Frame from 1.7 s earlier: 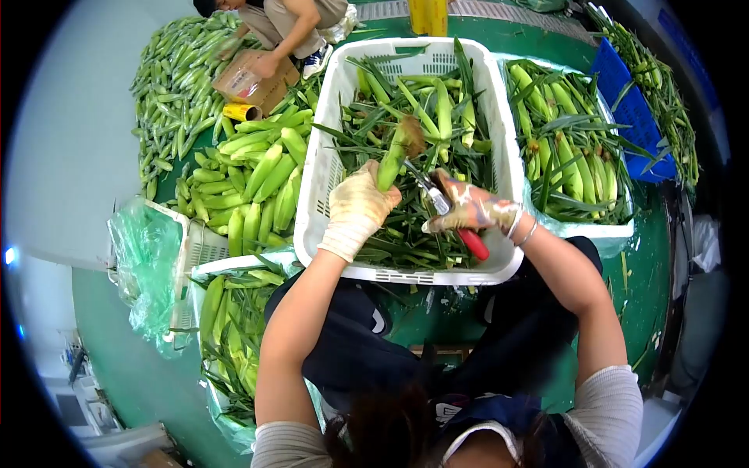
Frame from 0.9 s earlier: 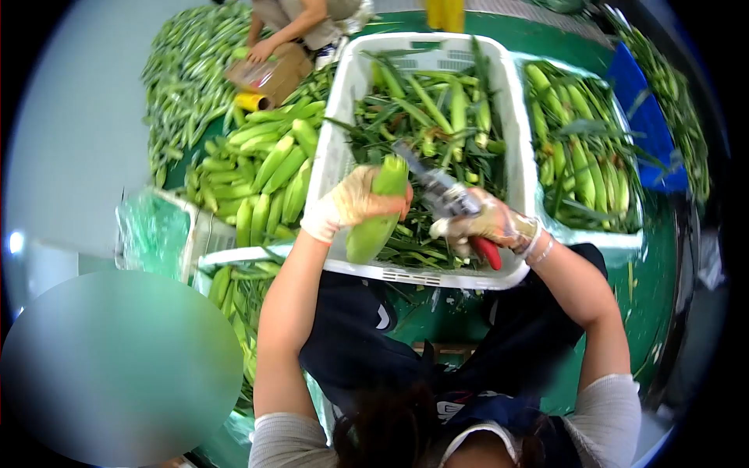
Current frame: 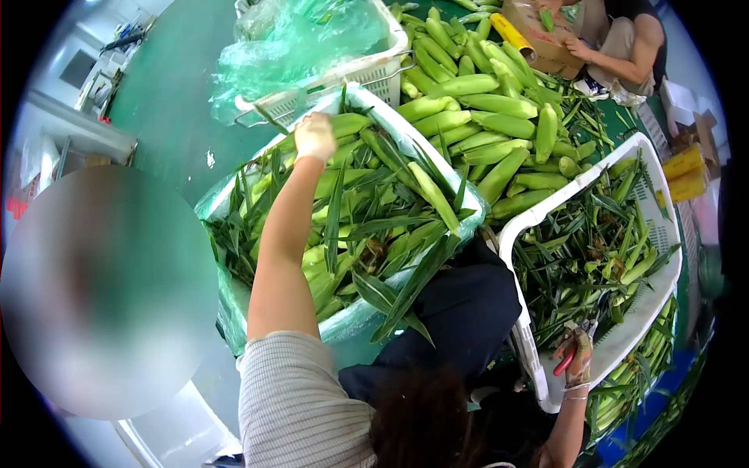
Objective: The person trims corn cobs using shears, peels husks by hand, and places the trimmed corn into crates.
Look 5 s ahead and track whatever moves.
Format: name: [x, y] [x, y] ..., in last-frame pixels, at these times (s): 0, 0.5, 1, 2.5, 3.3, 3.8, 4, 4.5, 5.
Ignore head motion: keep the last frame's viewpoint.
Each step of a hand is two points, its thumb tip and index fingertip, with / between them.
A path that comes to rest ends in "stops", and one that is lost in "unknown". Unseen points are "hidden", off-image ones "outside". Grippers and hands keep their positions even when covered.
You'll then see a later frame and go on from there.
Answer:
red-handled pruning shears: [578, 340] [568, 331] [609, 354] [641, 328] [607, 342] [604, 332] [603, 347] [573, 348] [616, 322]
green corn cob: [331, 126] [468, 153] [625, 295] [618, 300] hidden hidden hidden hidden hidden
green corn cob: hidden hidden hidden hidden hidden [343, 179] [348, 179] [578, 124] [633, 229]
left hand: [326, 128]/[325, 122] [433, 199]/[437, 139] [601, 317]/[620, 276] [616, 317]/[631, 291] [514, 50]/[531, 67] [359, 184]/[350, 173] [361, 190]/[350, 169] [551, 52]/[556, 57] [632, 159]/[631, 176]
right hand: [582, 331]/[570, 329] [548, 345]/[582, 315] [595, 360]/[604, 356] [634, 324]/[634, 314] [609, 325]/[622, 317] [599, 322]/[611, 316] [596, 337]/[616, 326] [553, 357]/[584, 338] [607, 322]/[607, 317]

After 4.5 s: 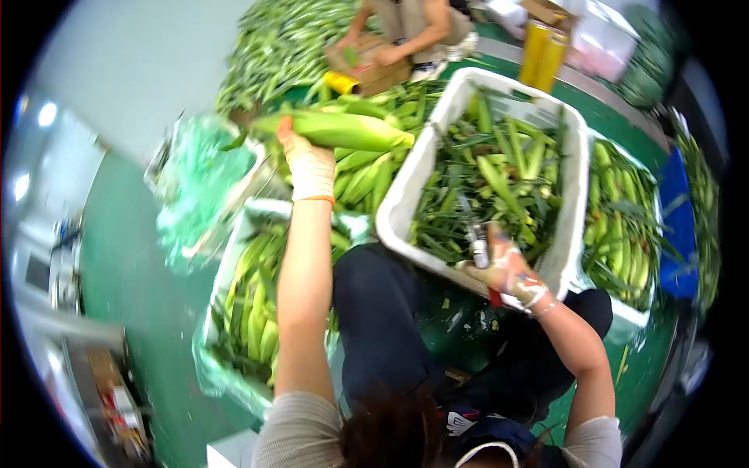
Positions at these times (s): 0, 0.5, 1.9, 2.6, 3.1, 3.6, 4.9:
red-handled pruning shears: [480, 249] [509, 203] [530, 227] [528, 232] [508, 244] [505, 253] [326, 221]
green corn cob: [336, 130] [450, 140] [482, 188] [431, 193] hidden hidden hidden
left hand: [284, 116]/[301, 110] [391, 109]/[413, 115] [492, 207]/[498, 177] [439, 208]/[441, 176] [154, 194]/[154, 192] [289, 290]/[278, 277] [304, 358]/[288, 347]
right hand: [464, 267]/[486, 237] [492, 210]/[501, 208] [513, 242]/[513, 228] [511, 244]/[526, 206] [494, 257]/[503, 223] [491, 266]/[502, 243] [327, 238]/[334, 220]

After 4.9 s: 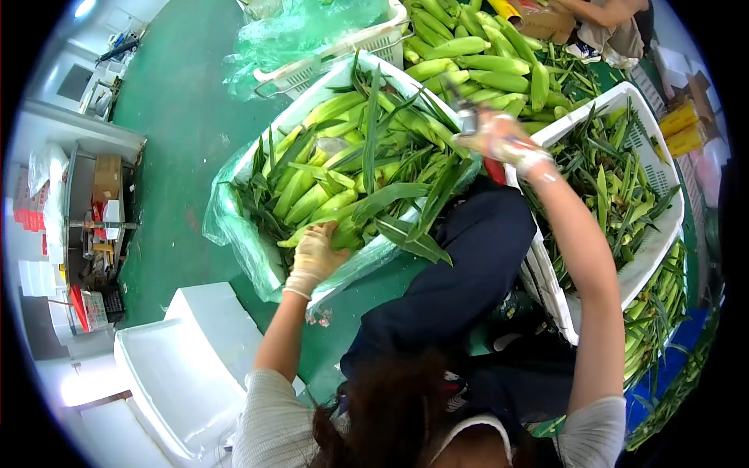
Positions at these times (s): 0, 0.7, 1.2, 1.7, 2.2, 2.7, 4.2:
red-handled pruning shears: [470, 123] [631, 225] [633, 234] [638, 239] [633, 248] [654, 228] [598, 238]
green corn cob: [328, 226] [554, 71] [627, 158] [614, 173] [609, 206] [635, 195] hidden
left hand: [344, 248]/[333, 228] outside/[547, 4] [625, 120]/[617, 128] [638, 143]/[624, 137] [620, 219]/[624, 188] [634, 223]/[644, 197] [452, 5]/outside
right hand: [464, 141]/[477, 127] [622, 232]/[644, 226] [620, 229]/[650, 224] [628, 231]/[634, 230] [620, 252]/[627, 229] [643, 220]/[643, 221] [578, 239]/[590, 224]

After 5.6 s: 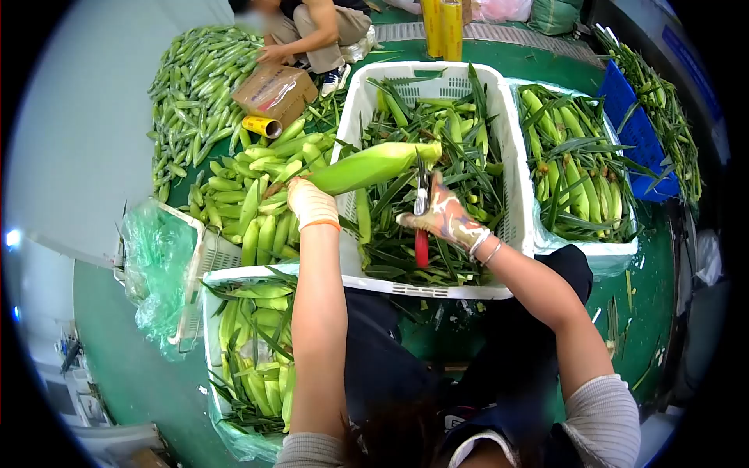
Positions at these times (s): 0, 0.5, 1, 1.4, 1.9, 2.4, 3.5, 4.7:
red-handled pruning shears: [421, 207] [456, 176] [444, 199] [424, 218] [445, 219] [467, 212] [443, 243] [459, 199]
green corn cob: [357, 170] [364, 182] [358, 196] [386, 195] [385, 232] [327, 199] hidden hidden
green corn cob: hidden hidden hidden hidden hidden hidden [266, 288] [352, 174]
left hand: [323, 187]/[309, 178] [292, 155]/[304, 152] [281, 147]/[311, 150] [378, 150]/[384, 151] [401, 214]/[390, 201] [322, 169]/[327, 164] [252, 279]/[257, 279] [339, 142]/[323, 145]
right hand: [401, 221]/[426, 177] [435, 185]/[437, 179] [435, 215]/[439, 209] [399, 238]/[410, 212] [435, 244]/[432, 213] [452, 227]/[460, 225] [431, 244]/[434, 244] [439, 219]/[457, 199]

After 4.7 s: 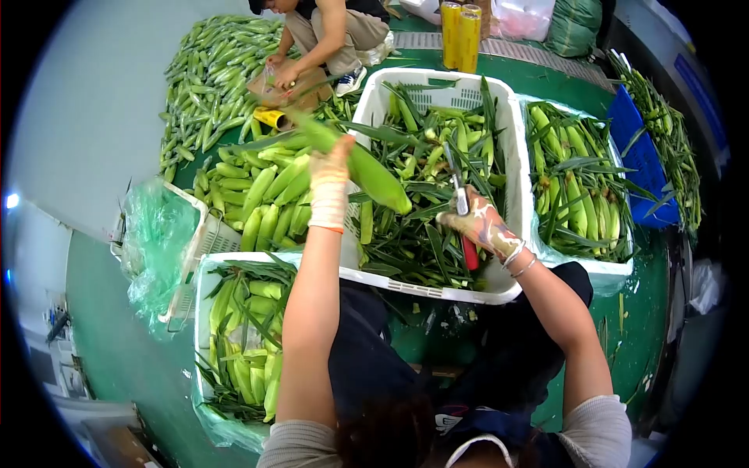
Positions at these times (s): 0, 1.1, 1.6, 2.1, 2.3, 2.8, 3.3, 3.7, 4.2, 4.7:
red-handled pruning shears: [461, 201] [445, 180] [498, 181] [484, 201] [464, 216] [462, 228] [432, 239] [458, 199] [459, 189] [458, 208]
green corn cob: [360, 167] [407, 178] [279, 164] hidden hidden hidden hidden hidden hidden hidden
green corn cob: hidden hidden hidden hidden [272, 331] [175, 295] [357, 137] [388, 151] [399, 164] [334, 178]
left hand: [352, 135]/[335, 138] [427, 201]/[426, 177] [252, 164]/[257, 163] [240, 289]/[241, 293] [274, 329]/[269, 323] [191, 305]/[188, 290] [324, 116]/[341, 108] [386, 140]/[384, 140] [383, 137]/[387, 133] [338, 152]/[340, 154]
right hand: [440, 218]/[459, 202] [431, 187]/[445, 168] [485, 189]/[503, 164] [470, 212]/[481, 188] [452, 224]/[458, 207] [448, 241]/[456, 217] [413, 257]/[438, 229] [451, 191]/[439, 202] [437, 208]/[440, 202] [454, 225]/[470, 202]

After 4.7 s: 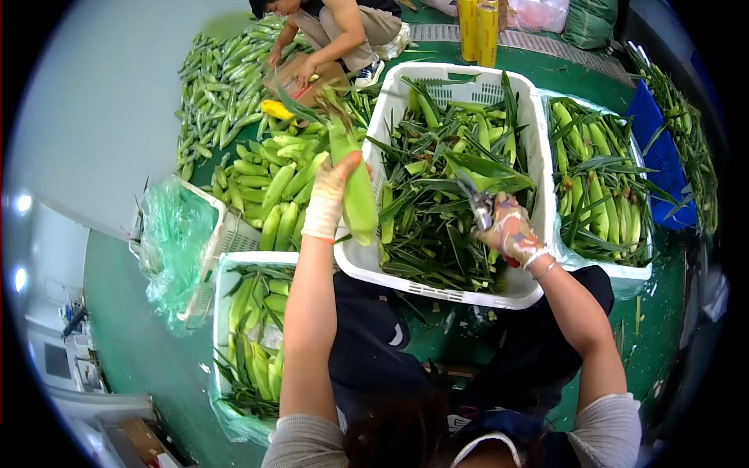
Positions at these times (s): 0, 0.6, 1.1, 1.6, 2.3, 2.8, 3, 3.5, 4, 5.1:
red-handled pruning shears: [481, 211] [474, 208] [482, 230] [479, 212] [461, 239] [443, 265] [435, 268] [500, 205] [478, 241] [455, 217]
green corn cob: [353, 181] [401, 225] [417, 238] [308, 153] hidden hidden hidden hidden hidden hidden
green corn cob: hidden hidden hidden hidden [280, 369] [244, 261] [340, 159] [432, 201] [400, 173] [378, 169]
left hand: [358, 156]/[360, 156] [417, 218]/[414, 221] [397, 224]/[435, 243] [278, 146]/[287, 145] [274, 375]/[266, 369] [269, 286]/[248, 259] [356, 180]/[330, 148] [446, 213]/[443, 172] [403, 150]/[408, 147] [316, 142]/[326, 147]
right hand: [477, 228]/[492, 205] [462, 229]/[462, 218] [475, 262]/[456, 241] [470, 226]/[464, 227] [456, 240]/[458, 252] [432, 290]/[435, 254] [419, 292]/[431, 247] [484, 227]/[483, 198] [464, 258]/[473, 238] [452, 213]/[442, 223]

